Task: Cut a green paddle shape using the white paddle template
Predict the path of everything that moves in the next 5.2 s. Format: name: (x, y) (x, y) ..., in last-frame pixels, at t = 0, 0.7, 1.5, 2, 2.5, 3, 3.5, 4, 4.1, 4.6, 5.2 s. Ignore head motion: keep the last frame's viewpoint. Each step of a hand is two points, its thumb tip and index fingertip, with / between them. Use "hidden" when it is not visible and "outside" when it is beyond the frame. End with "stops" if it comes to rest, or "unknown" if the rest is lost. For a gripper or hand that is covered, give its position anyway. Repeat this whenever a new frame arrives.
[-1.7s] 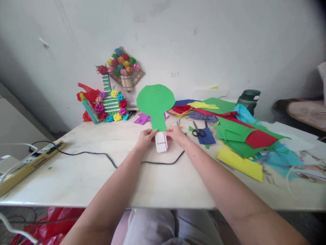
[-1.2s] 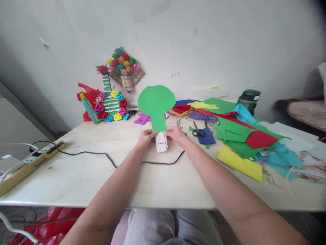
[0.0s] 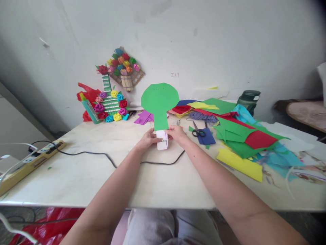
green paper paddle on white template: (160, 110) (161, 109) (162, 109) (162, 109) (168, 106) (167, 104) (169, 104) (167, 103) (167, 103) (165, 105) (166, 106)
long green paper offcut: (235, 131) (235, 131) (235, 131) (235, 131) (235, 131) (235, 131) (235, 131) (232, 129) (232, 129) (230, 124) (236, 133)
left hand: (163, 140)/(161, 131) (163, 141)/(161, 131) (163, 141)/(161, 131) (163, 141)/(161, 131) (166, 127)/(165, 125) (170, 125)/(168, 125) (170, 127)/(168, 126) (168, 127)/(166, 126) stops
right hand: (164, 131)/(166, 133) (164, 130)/(167, 132) (165, 130)/(167, 132) (164, 130)/(167, 132) (168, 126)/(172, 128) (198, 115)/(199, 114) (217, 122)/(226, 118) (207, 125)/(207, 121) (209, 123)/(209, 119) (210, 119)/(211, 115) (209, 127)/(213, 120)

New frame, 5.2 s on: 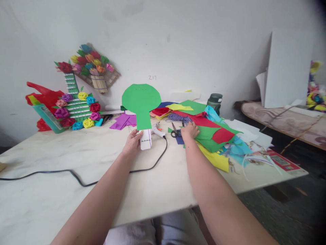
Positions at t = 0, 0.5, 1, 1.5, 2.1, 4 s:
green paper paddle on white template: (142, 110) (143, 110) (141, 110) (127, 113) (111, 121) (125, 111)
small pointed green paper piece: hidden hidden hidden (155, 121) (138, 124) (138, 142)
long green paper offcut: (206, 131) (204, 131) (196, 122) (206, 135) stops
thin yellow paper scrap: hidden hidden hidden (149, 130) (143, 137) (192, 129)
left hand: (145, 132)/(143, 131) (145, 132)/(143, 131) (144, 132)/(142, 130) (136, 130)/(134, 127) (130, 127)/(125, 128) (124, 126)/(139, 127)
right hand: (186, 128)/(188, 121) (178, 129)/(183, 123) (177, 122)/(180, 117) (156, 122)/(157, 121) (147, 130)/(148, 123) (139, 136)/(143, 137)

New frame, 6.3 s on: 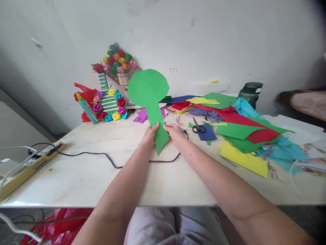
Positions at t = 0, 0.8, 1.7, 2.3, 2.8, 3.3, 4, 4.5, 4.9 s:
green paper paddle on white template: (152, 102) (157, 103) (158, 104) (161, 104) (158, 104) (151, 107) stops

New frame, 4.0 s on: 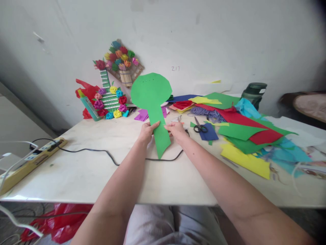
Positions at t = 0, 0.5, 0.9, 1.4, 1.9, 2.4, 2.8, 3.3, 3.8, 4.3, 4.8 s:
right hand: (165, 126)/(166, 128) (164, 126)/(166, 128) (164, 127)/(166, 128) (163, 126)/(166, 128) (163, 125)/(167, 129) (162, 124)/(167, 129) (171, 119)/(168, 123) (171, 123)/(168, 120) (171, 124)/(169, 121) (186, 119)/(184, 117) (187, 123)/(186, 122)

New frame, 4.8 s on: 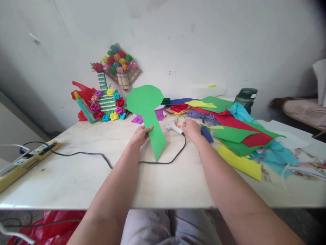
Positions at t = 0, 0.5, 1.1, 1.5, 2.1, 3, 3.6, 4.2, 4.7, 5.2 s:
green paper paddle on white template: (148, 112) (146, 112) (142, 114) (135, 110) (139, 110) (140, 109) (143, 113) (145, 112) (142, 112) (136, 114)
small pointed green paper piece: (158, 144) (157, 142) (154, 138) (155, 136) (158, 139) (160, 139) (161, 140) (161, 142) (163, 137) (166, 142)
white hot glue gun: (174, 127) (173, 126) (179, 124) (184, 113) (175, 116) (172, 118) (170, 120) (170, 121) (173, 119) (178, 119)
left hand: (154, 128)/(154, 126) (153, 128)/(153, 127) (149, 126)/(148, 124) (147, 124)/(146, 122) (151, 125)/(151, 124) (152, 125)/(152, 124) (154, 127)/(154, 127) (154, 127)/(154, 126) (151, 126)/(149, 123) (147, 126)/(145, 120)
right hand: (183, 126)/(183, 125) (179, 131)/(177, 125) (184, 128)/(184, 125) (180, 122)/(182, 120) (170, 124)/(173, 124) (166, 127)/(168, 125) (164, 130)/(167, 127) (163, 130)/(166, 127) (167, 128)/(169, 125) (173, 127)/(175, 126)

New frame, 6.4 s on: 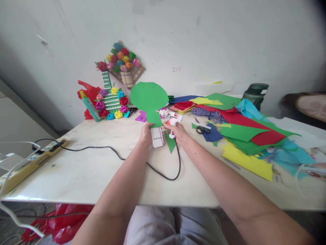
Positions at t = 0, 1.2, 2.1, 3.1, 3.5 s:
green paper paddle on white template: (152, 110) (158, 111) (151, 113) (156, 115) (157, 115)
white hot glue gun: (172, 118) (178, 110) (180, 112) (168, 120) (169, 121)
left hand: (153, 124)/(156, 121) (157, 125)/(160, 121) (146, 116)/(155, 120) (151, 116)/(161, 121) (152, 116)/(163, 122)
right hand: (164, 124)/(165, 123) (170, 118)/(170, 116) (174, 117)/(175, 120) (166, 127)/(167, 123) (168, 126)/(169, 124)

